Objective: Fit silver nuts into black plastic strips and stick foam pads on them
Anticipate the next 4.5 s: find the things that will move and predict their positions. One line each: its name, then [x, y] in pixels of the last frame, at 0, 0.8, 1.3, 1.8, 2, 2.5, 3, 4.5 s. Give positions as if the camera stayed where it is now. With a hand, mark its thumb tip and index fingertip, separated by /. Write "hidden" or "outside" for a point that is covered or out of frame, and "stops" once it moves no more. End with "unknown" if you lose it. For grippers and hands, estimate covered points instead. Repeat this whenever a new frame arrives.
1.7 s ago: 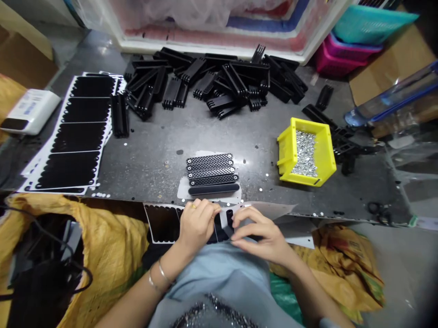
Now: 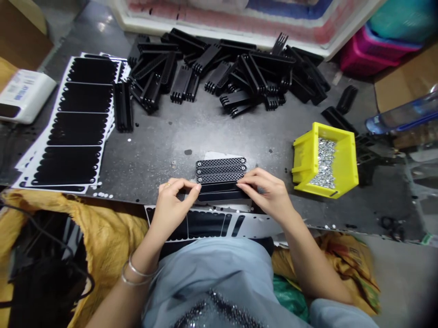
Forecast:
white backing sheet of black foam pads: [220, 225] [231, 228] [225, 225] [225, 225] [225, 225] [225, 225] [230, 229] [219, 223]
black foam pad: hidden [230, 228] [242, 186] [205, 179] [205, 178] [220, 179] stops
black foam pad: hidden hidden hidden hidden hidden hidden [220, 225] [217, 171]
left hand: [198, 187]/[197, 192] [222, 222]/[224, 229] [203, 201]/[204, 200] [194, 179]/[197, 183] [197, 179]/[197, 184] [197, 177]/[195, 184] [211, 224]/[213, 227] [195, 171]/[194, 177]
right hand: [241, 186]/[237, 185] [234, 230]/[227, 219] [244, 190]/[235, 177] [205, 184]/[201, 184] [208, 188]/[204, 186] [238, 177]/[234, 176] [224, 226]/[214, 216] [236, 169]/[232, 169]

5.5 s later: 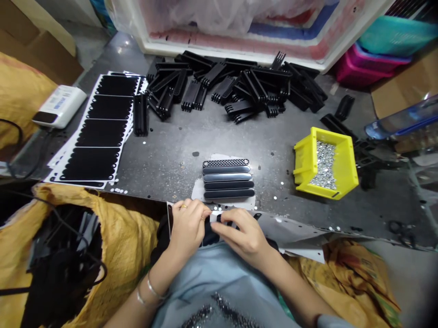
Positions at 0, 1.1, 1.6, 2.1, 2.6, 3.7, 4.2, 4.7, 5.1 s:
white backing sheet of black foam pads: [236, 226] [229, 226] [229, 226] [229, 226] [229, 226] [230, 223] [235, 229] [225, 219] [221, 224]
black foam pad: [229, 186] [229, 186] [229, 186] [229, 186] [236, 180] hidden hidden hidden hidden
black foam pad: [228, 178] [228, 178] [228, 178] [228, 178] [235, 172] hidden hidden hidden hidden
black foam pad: [219, 224] [209, 165] [224, 162] [226, 161] [231, 155] hidden hidden hidden hidden
left hand: [202, 208]/[207, 218] [203, 161]/[205, 164] [204, 160]/[203, 165] [206, 159]/[205, 160] [240, 197]/[230, 150] [203, 212]/[207, 207] [214, 212]/[217, 218] [211, 221]/[213, 203] [231, 206]/[232, 215]
right hand: [219, 236]/[210, 231] [207, 167]/[205, 168] [244, 158]/[241, 159] [258, 158]/[253, 150] [249, 185]/[263, 149] [241, 216]/[233, 210] [227, 226]/[218, 214] [261, 222]/[253, 217] [248, 223]/[240, 216]

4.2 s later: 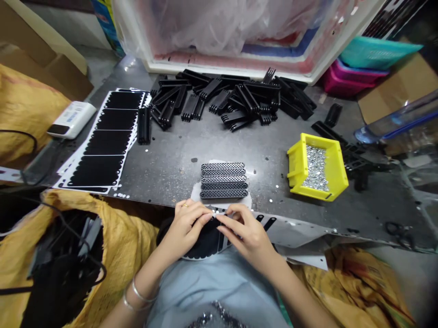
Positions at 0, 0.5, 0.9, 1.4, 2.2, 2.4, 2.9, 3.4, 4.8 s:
white backing sheet of black foam pads: [233, 232] [222, 222] [219, 227] [224, 225] [224, 225] [224, 225] [225, 227] [232, 225] [233, 228]
black foam pad: hidden hidden [234, 234] [219, 192] stops
black foam pad: hidden hidden hidden hidden hidden hidden [234, 222] [254, 203] [221, 187]
left hand: [211, 214]/[215, 221] [208, 222]/[210, 205] [227, 208]/[229, 217] [200, 194]/[202, 193] [201, 192]/[199, 199] [200, 192]/[198, 199] [216, 223]/[224, 219] [222, 213]/[229, 199] [201, 185]/[199, 190]
right hand: [224, 228]/[215, 216] [256, 223]/[249, 218] [244, 225]/[236, 217] [225, 198]/[216, 187] [232, 197]/[228, 191] [240, 192]/[234, 192] [238, 222]/[230, 212] [255, 206]/[254, 196] [239, 184]/[235, 184]

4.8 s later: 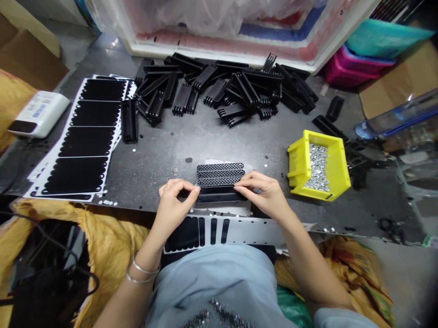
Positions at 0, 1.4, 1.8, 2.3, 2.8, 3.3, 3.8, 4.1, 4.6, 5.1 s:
black foam pad: hidden [206, 183] [217, 182] [208, 183] stops
black foam pad: hidden hidden hidden hidden [255, 234] [207, 175] [207, 177] [216, 174] [207, 175] [210, 176]
left hand: [198, 188]/[195, 194] [196, 181]/[198, 185] [198, 181]/[196, 188] [196, 192]/[199, 191] [208, 223]/[221, 221] [183, 186]/[188, 184] [198, 172]/[197, 177] [196, 173]/[196, 177] [196, 173]/[197, 176] [200, 174]/[198, 179]
right hand: [239, 188]/[235, 188] [206, 186]/[201, 185] [231, 182]/[227, 179] [238, 199]/[230, 190] [257, 238]/[251, 229] [209, 178]/[205, 179] [213, 179]/[209, 174] [233, 171]/[229, 171] [208, 179]/[204, 177] [216, 180]/[212, 173]

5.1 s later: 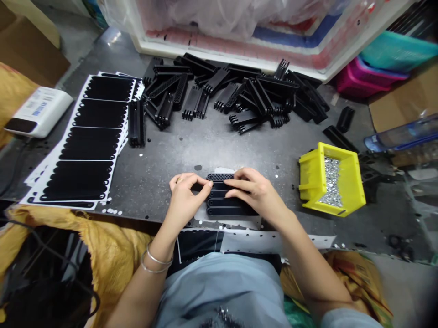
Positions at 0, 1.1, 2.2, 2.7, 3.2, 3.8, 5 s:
white backing sheet of black foam pads: [250, 243] [259, 247] [262, 250] [237, 246] stops
black foam pad: hidden hidden [266, 274] [217, 179] [213, 178] [215, 179] hidden
left hand: [210, 183]/[208, 188] [207, 222]/[215, 217] [212, 226]/[212, 231] [204, 174]/[209, 172] [205, 172]/[211, 175] [210, 174]/[209, 176] [234, 228]/[226, 172]
right hand: [228, 192]/[224, 184] [232, 245]/[221, 242] [252, 286]/[253, 276] [221, 181]/[215, 179] [216, 180]/[212, 183] [215, 182]/[211, 182] [253, 187]/[235, 177]

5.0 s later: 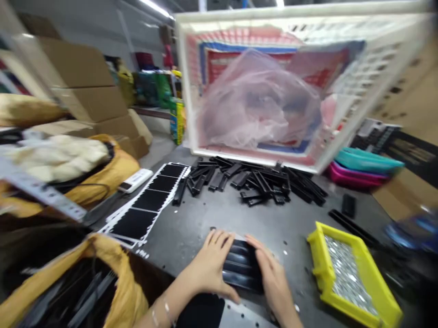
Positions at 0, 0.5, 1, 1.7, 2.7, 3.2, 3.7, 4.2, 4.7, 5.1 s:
bunch of five black plastic strips: [241, 265] [83, 311] hidden hidden hidden hidden hidden hidden hidden hidden
black lattice plastic strip: hidden hidden hidden [229, 266] [232, 257] [236, 262] [232, 264] [238, 262] [240, 264] [244, 266]
black lattice plastic strip: hidden hidden hidden [255, 260] [258, 282] [236, 279] [230, 275] [237, 271] [238, 273] [244, 276]
black lattice plastic strip: hidden hidden hidden hidden [273, 255] [273, 253] [262, 248] [243, 254] stops
black lattice plastic strip: hidden hidden hidden [235, 232] [235, 232] [235, 232] [235, 232] [235, 232] [242, 245] [245, 249]
black lattice plastic strip: hidden hidden hidden [245, 208] [245, 208] [245, 208] [245, 208] [245, 208] [245, 208] [236, 231]
left hand: [243, 305]/[239, 235] outside/[60, 306] [156, 283]/[145, 247] [227, 273]/[224, 240] [219, 263]/[222, 254] [229, 286]/[230, 257] [223, 281]/[227, 260] [233, 279]/[228, 224] [236, 282]/[235, 231] [242, 281]/[229, 226]

